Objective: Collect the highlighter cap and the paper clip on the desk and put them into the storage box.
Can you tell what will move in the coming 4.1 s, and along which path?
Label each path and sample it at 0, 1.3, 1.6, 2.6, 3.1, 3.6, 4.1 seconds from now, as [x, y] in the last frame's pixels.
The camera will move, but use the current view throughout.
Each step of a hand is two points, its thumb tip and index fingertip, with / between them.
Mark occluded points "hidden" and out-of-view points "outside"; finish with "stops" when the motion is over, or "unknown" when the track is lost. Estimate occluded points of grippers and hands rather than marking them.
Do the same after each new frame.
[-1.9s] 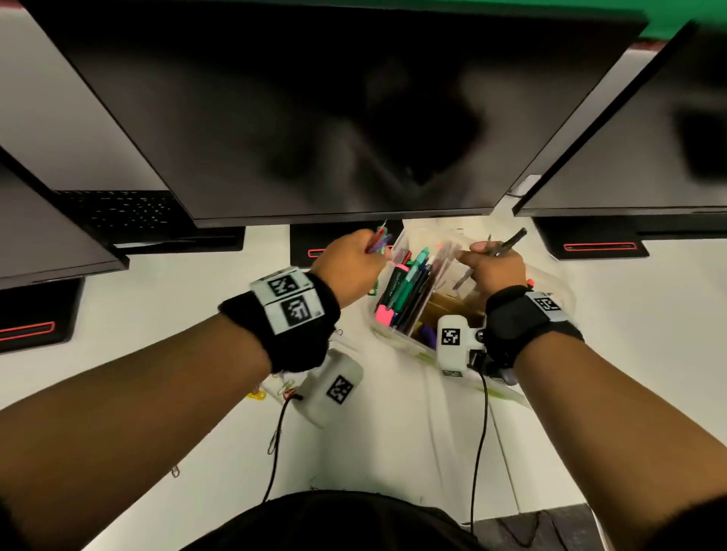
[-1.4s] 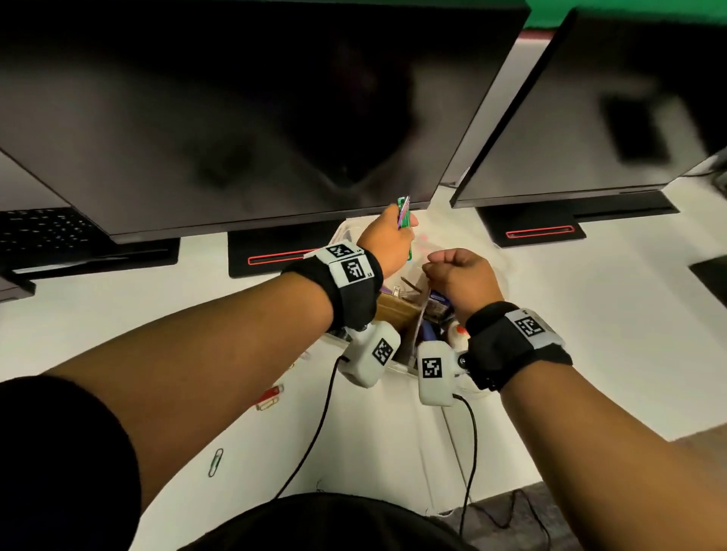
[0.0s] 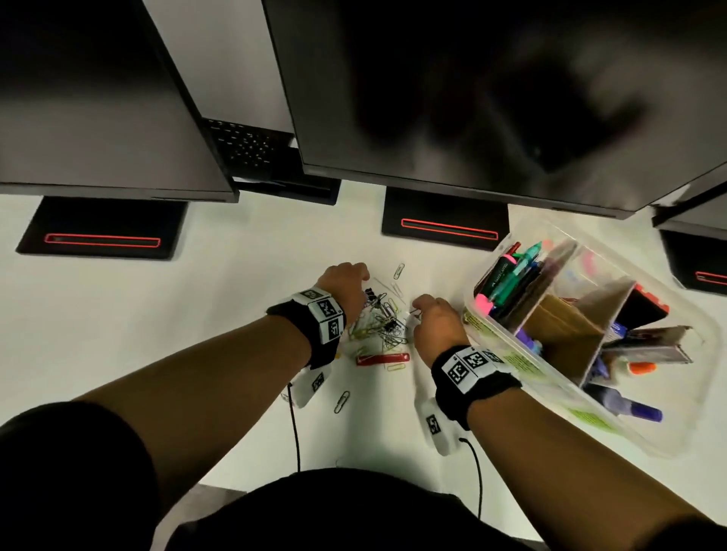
red plastic fastener strip: [383, 359] [383, 359] [383, 359] [397, 305] [344, 335] [344, 324] [423, 260]
white plastic fastener strip: hidden [407, 296] [411, 320] hidden hidden hidden [411, 274]
white plastic fastener strip: hidden hidden hidden [308, 286] [286, 312] [301, 351] hidden
left hand: [366, 291]/[365, 274] [372, 360]/[363, 347] [374, 356]/[371, 345] [297, 304]/[310, 305] [279, 313]/[286, 314] [296, 340]/[305, 330] [268, 375]/[283, 361]
right hand: [419, 319]/[414, 305] [405, 295]/[404, 306] [402, 324]/[399, 332] [391, 324]/[394, 333] [343, 337]/[342, 331] [347, 328]/[347, 325] [418, 277]/[426, 296]

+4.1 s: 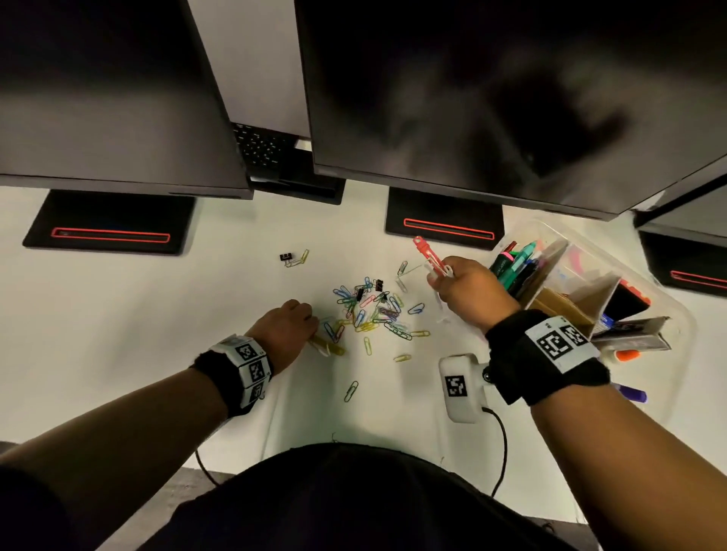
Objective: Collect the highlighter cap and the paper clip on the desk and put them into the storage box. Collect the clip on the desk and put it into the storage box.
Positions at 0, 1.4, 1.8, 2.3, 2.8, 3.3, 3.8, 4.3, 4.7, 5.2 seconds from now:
red plastic fastener strip: [431, 256] [470, 257] [599, 271] hidden hidden hidden hidden hidden hidden hidden
yellow plastic fastener strip: [328, 345] [371, 297] [589, 259] hidden hidden hidden hidden hidden hidden hidden
bunch of colorful paper clips: [370, 309] [370, 309] [370, 309] [370, 309] [370, 309] [370, 309] [370, 309] [356, 310] [363, 325] [368, 320]
large red paper clip: [261, 388] [261, 388] [261, 388] [261, 388] [261, 388] [260, 388] [317, 322] [315, 322] hidden hidden
white plastic fastener strip: [420, 268] [483, 321] [595, 307] hidden hidden hidden hidden hidden hidden hidden
white plastic fastener strip: hidden [367, 288] [545, 282] [573, 277] hidden hidden hidden hidden hidden hidden
left hand: [278, 367]/[293, 353] [347, 293]/[345, 295] [541, 269]/[541, 267] [572, 263]/[581, 259] [361, 287]/[368, 280] [265, 392]/[274, 374] [318, 310]/[308, 309] [332, 282]/[323, 250] [350, 332]/[347, 300] [360, 354]/[353, 300]
right hand: [427, 271]/[435, 289] [464, 281]/[471, 292] [596, 286]/[593, 301] [608, 272]/[601, 278] [400, 306]/[397, 297] [343, 407]/[339, 398] [391, 318]/[390, 318] [356, 291]/[379, 260] [364, 340]/[369, 300] [370, 345]/[386, 300]

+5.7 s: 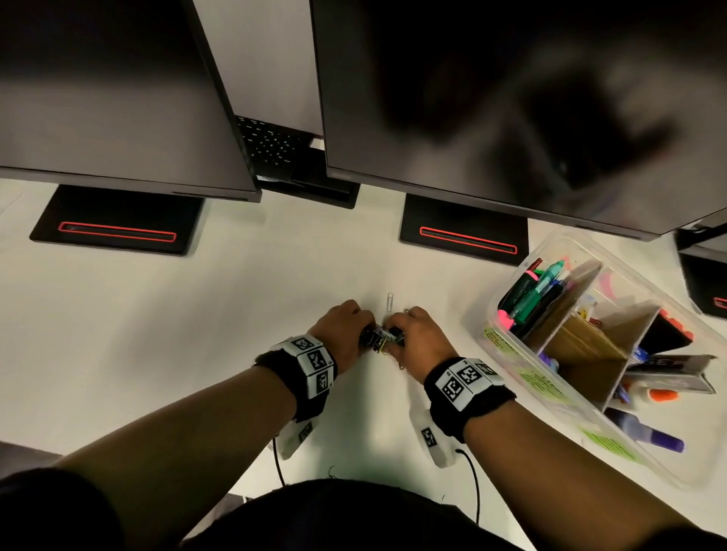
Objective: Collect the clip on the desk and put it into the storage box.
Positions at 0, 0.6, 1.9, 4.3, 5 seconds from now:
bunch of colorful paper clips: [381, 336] [413, 291] hidden hidden hidden
left hand: [373, 345]/[373, 328] [407, 290]/[411, 286] [529, 295]/[542, 299] [487, 327]/[517, 326] [483, 325]/[507, 326]
right hand: [384, 348]/[382, 328] [416, 304]/[413, 293] [588, 349]/[574, 352] unknown

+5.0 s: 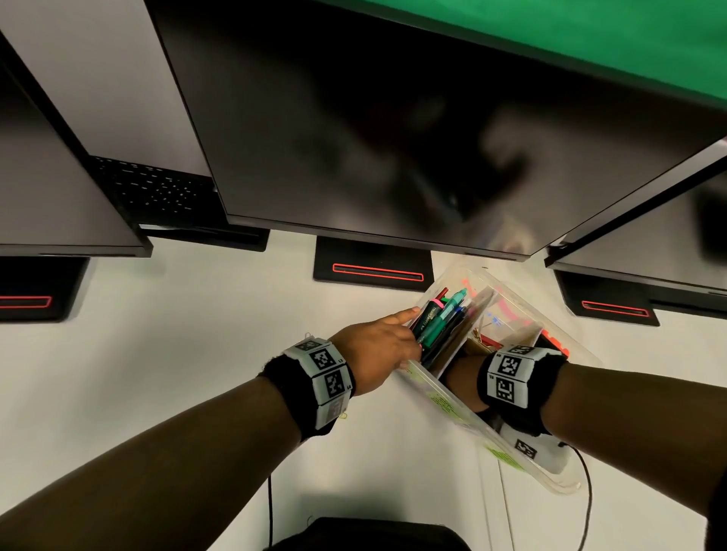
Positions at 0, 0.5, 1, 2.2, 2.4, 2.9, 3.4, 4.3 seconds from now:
left hand: [393, 355]/[416, 353] [398, 353]/[421, 351] [401, 356]/[417, 352] [401, 354]/[414, 354] [404, 355]/[414, 354] [404, 359]/[412, 358] [395, 376]/[415, 372] [403, 364]/[416, 366]

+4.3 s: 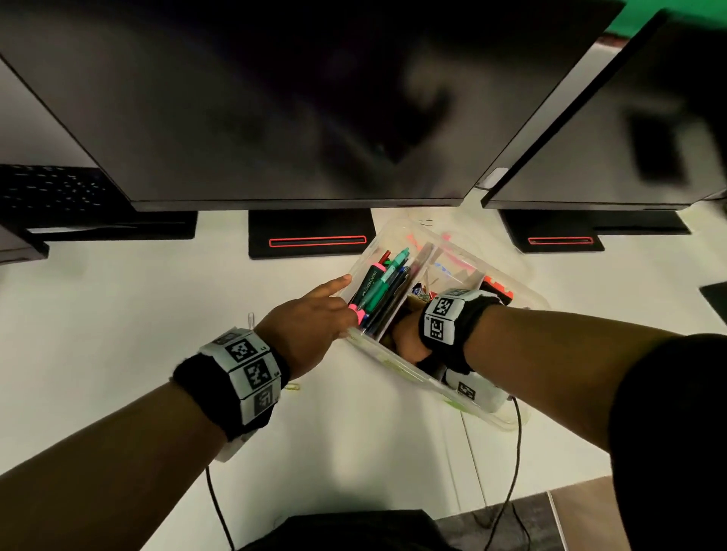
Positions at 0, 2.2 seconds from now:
right hand: [407, 352]/[413, 354] [364, 326]/[357, 312]

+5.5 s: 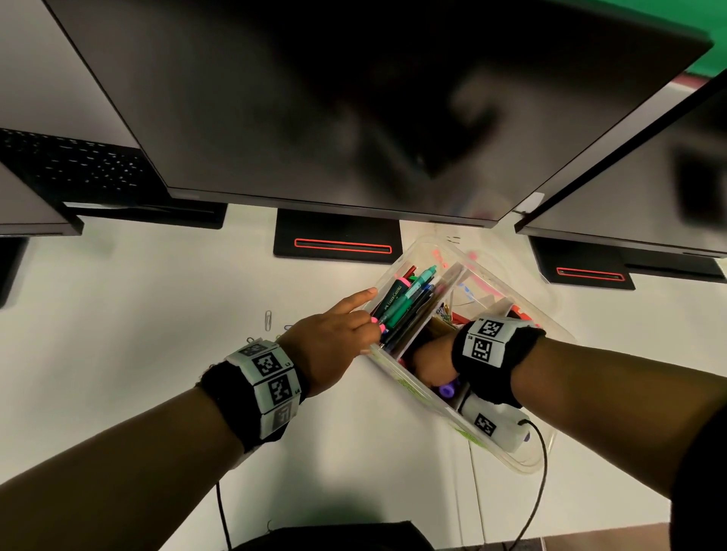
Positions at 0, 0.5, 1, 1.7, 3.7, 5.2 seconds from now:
left hand: [361, 341]/[375, 334] [358, 350]/[370, 342] [357, 360]/[368, 350] [357, 353]/[369, 344] [364, 348]/[376, 343] [371, 364]/[375, 349]

